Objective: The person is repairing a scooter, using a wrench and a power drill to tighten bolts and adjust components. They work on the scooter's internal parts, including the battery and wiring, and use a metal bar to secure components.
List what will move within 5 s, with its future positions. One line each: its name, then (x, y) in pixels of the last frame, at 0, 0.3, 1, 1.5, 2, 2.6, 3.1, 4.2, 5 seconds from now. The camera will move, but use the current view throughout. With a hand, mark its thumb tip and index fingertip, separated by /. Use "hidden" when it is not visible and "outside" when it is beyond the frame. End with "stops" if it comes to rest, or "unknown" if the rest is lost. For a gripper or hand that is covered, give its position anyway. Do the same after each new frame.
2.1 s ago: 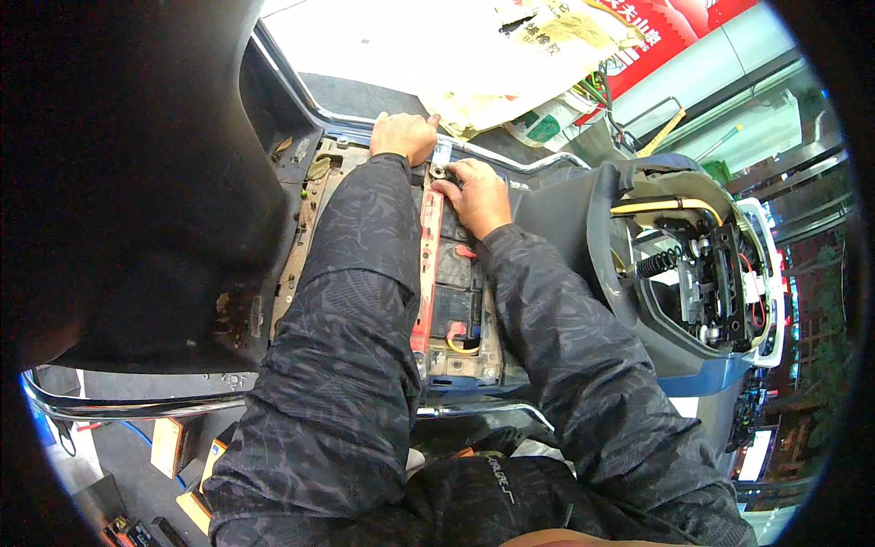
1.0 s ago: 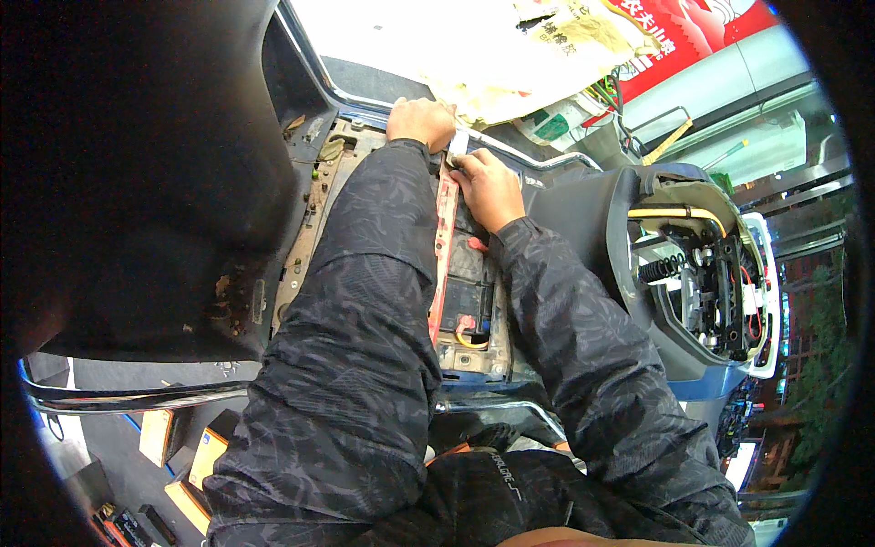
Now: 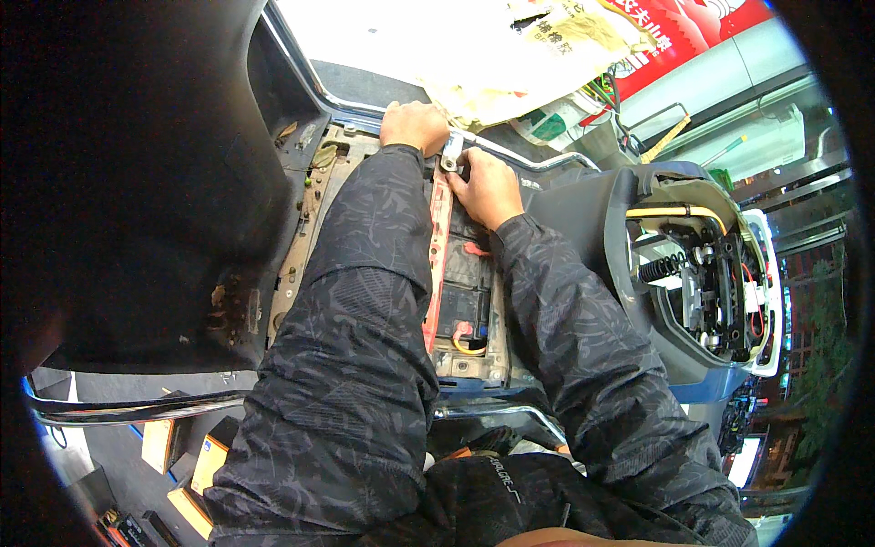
red metal bar: (437, 260) (440, 256) (442, 252) (440, 246) (443, 232) (432, 255) (433, 276) stops
left hand: (444, 113)/(428, 125) (442, 115)/(429, 125) (442, 111)/(427, 123) (441, 110)/(428, 123) (440, 109)/(427, 122) (430, 118)/(423, 122) (432, 114)/(417, 106) (294, 392)/(280, 386) (204, 434)/(192, 418)
right hand: (452, 176)/(465, 167) (451, 174)/(464, 168) (452, 173)/(463, 171) (450, 172)/(461, 172) (452, 174)/(458, 172) (449, 173)/(458, 163) (452, 166)/(462, 160) (516, 449)/(508, 429) (467, 467)/(468, 454)

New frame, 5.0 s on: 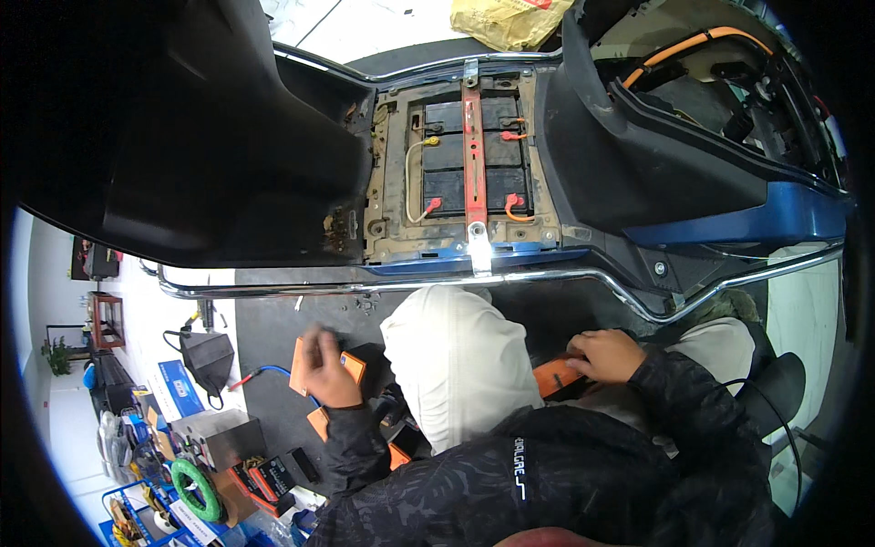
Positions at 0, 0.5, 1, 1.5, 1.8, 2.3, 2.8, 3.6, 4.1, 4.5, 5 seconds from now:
left hand: (329, 335)/(322, 326) (398, 85)/(396, 77) (420, 86)/(414, 81) (480, 76)/(474, 69) (476, 83)/(472, 77) (482, 88)/(475, 83) (480, 85)/(464, 87) (484, 82)/(469, 81) (479, 82)/(468, 78) (479, 82)/(465, 79) (468, 87)/(471, 82)
right hand: (569, 366)/(575, 354) (525, 366)/(530, 351) (551, 382)/(559, 369) (573, 374)/(575, 357) (570, 371)/(574, 355) (567, 366)/(571, 353) (565, 367)/(568, 351) (571, 367)/(573, 349) (571, 363)/(573, 346) stops

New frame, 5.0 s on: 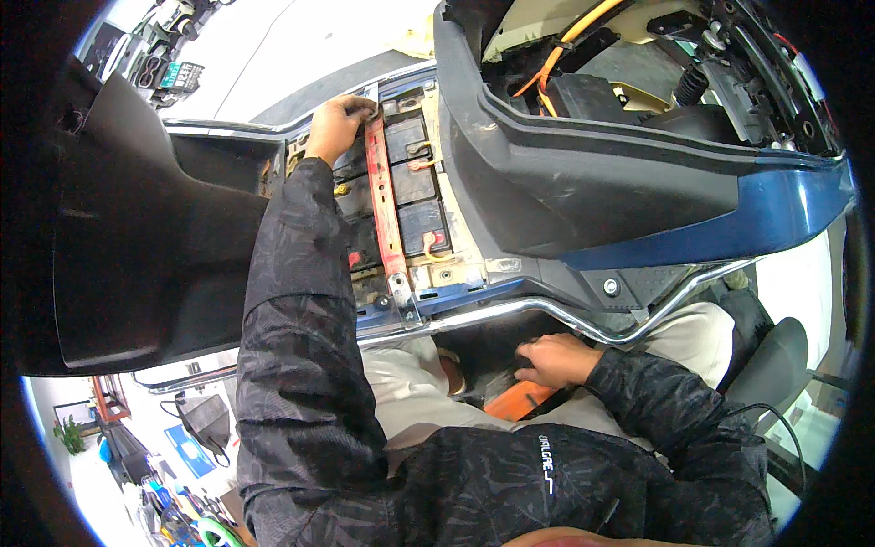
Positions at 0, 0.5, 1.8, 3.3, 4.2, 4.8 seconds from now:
red metal bar: (383, 198) (383, 198) (391, 201) (423, 184) (430, 181) (432, 182)
left hand: (366, 112)/(369, 106) (362, 107)/(347, 116) (388, 128)/(372, 150) (371, 106)/(358, 94) (372, 105)/(357, 93) (366, 97)/(349, 86)
right hand: (521, 376)/(528, 359) (517, 377)/(525, 359) (522, 377)/(524, 357) (388, 106)/(392, 98) (389, 101)/(393, 93) (391, 100)/(393, 91)

